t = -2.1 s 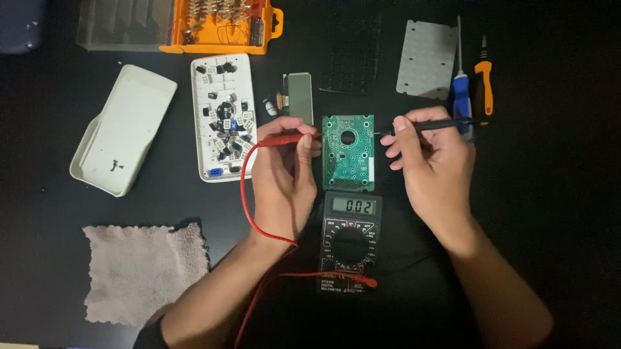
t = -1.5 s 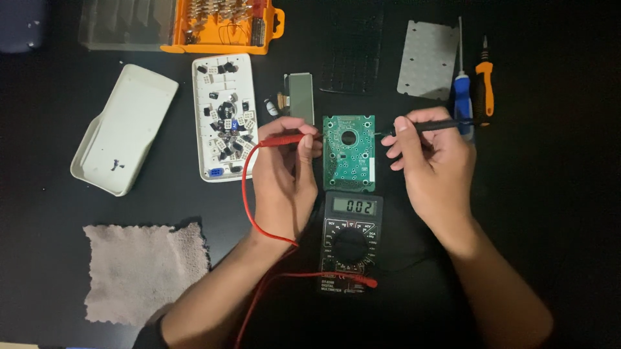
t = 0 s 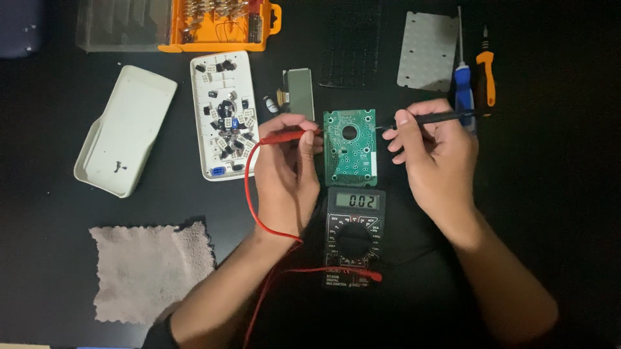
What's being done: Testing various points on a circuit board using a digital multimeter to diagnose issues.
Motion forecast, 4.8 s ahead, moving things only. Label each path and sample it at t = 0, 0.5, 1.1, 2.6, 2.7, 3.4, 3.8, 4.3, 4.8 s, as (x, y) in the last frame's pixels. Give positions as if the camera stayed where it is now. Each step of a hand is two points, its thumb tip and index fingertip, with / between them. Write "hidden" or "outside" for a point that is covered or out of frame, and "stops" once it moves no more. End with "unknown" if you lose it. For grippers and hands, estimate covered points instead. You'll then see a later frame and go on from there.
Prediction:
red multimeter probe: (290, 136) (290, 136) (288, 156) (350, 283) (340, 255) (284, 128) stops
black multimeter probe: (429, 118) (428, 118) (433, 119) (420, 145) (440, 124) (435, 115) (431, 118) stops
left hand: (306, 134)/(296, 120) (307, 134)/(296, 119) (307, 145)/(305, 131) (336, 240)/(365, 233) (326, 226)/(337, 193) (279, 120)/(287, 95) (283, 120)/(286, 103) (290, 122)/(294, 107) (287, 122)/(293, 108)
right hand: (403, 115)/(399, 121) (404, 112)/(398, 120) (415, 109)/(406, 114) (388, 145)/(376, 145) (423, 118)/(401, 123) (411, 112)/(406, 114) (407, 114)/(400, 121) stops

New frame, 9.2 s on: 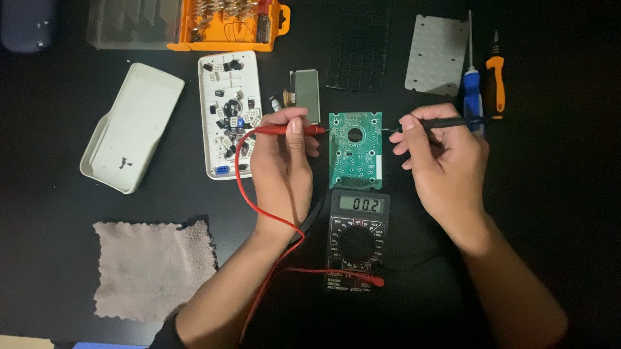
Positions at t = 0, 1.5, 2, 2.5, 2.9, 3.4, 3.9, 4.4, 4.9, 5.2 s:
red multimeter probe: (291, 130) (291, 131) (290, 128) (291, 128) (334, 267) (360, 266) (357, 267) (265, 226) (285, 135) (288, 128)
black multimeter probe: (435, 123) (434, 126) (433, 122) (434, 122) (440, 134) (390, 182) (396, 185) (465, 111) (457, 115) (444, 118)
left hand: (294, 122)/(304, 113) (296, 125)/(305, 116) (292, 121)/(302, 114) (295, 120)/(304, 114) (343, 194)/(359, 191) (348, 255)/(366, 256) (349, 250)/(368, 258) (271, 242)/(298, 195) (302, 130)/(295, 111) (307, 127)/(289, 107)
right hand: (410, 119)/(406, 123) (409, 121)/(403, 126) (408, 120)/(403, 122) (408, 118)/(404, 122) (411, 130)/(405, 120) (346, 205)/(344, 182) (350, 210)/(351, 180) (444, 107)/(424, 104) (441, 110)/(415, 107) (436, 108)/(409, 115)

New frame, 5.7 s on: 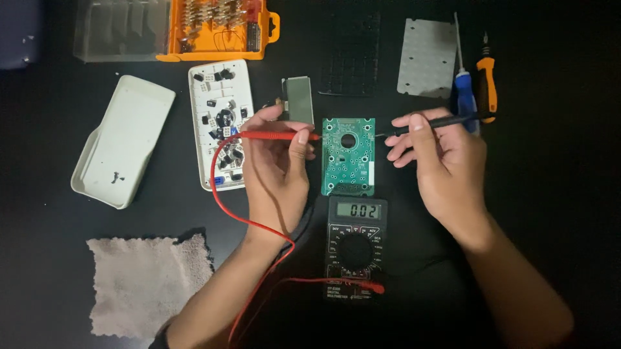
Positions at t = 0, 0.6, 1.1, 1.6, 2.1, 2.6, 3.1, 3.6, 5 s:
red multimeter probe: (281, 136) (283, 136) (285, 138) (284, 138) (284, 138) (284, 138) (284, 136) (279, 135) (266, 187)
black multimeter probe: (432, 124) (429, 126) (429, 129) (427, 129) (427, 129) (425, 128) (422, 129) (428, 128) (419, 192)
left hand: (302, 133)/(282, 113) (304, 134)/(286, 115) (306, 136)/(287, 115) (303, 135)/(288, 115) (304, 136)/(290, 120) (305, 136)/(292, 119) (304, 136)/(291, 118) (298, 132)/(285, 113) (294, 185)/(291, 162)
right hand: (415, 116)/(395, 125) (410, 121)/(393, 125) (408, 125)/(392, 127) (404, 126)/(391, 128) (405, 126)/(391, 129) (403, 125)/(391, 130) (398, 126)/(389, 130) (409, 122)/(395, 125) (371, 205)/(380, 197)

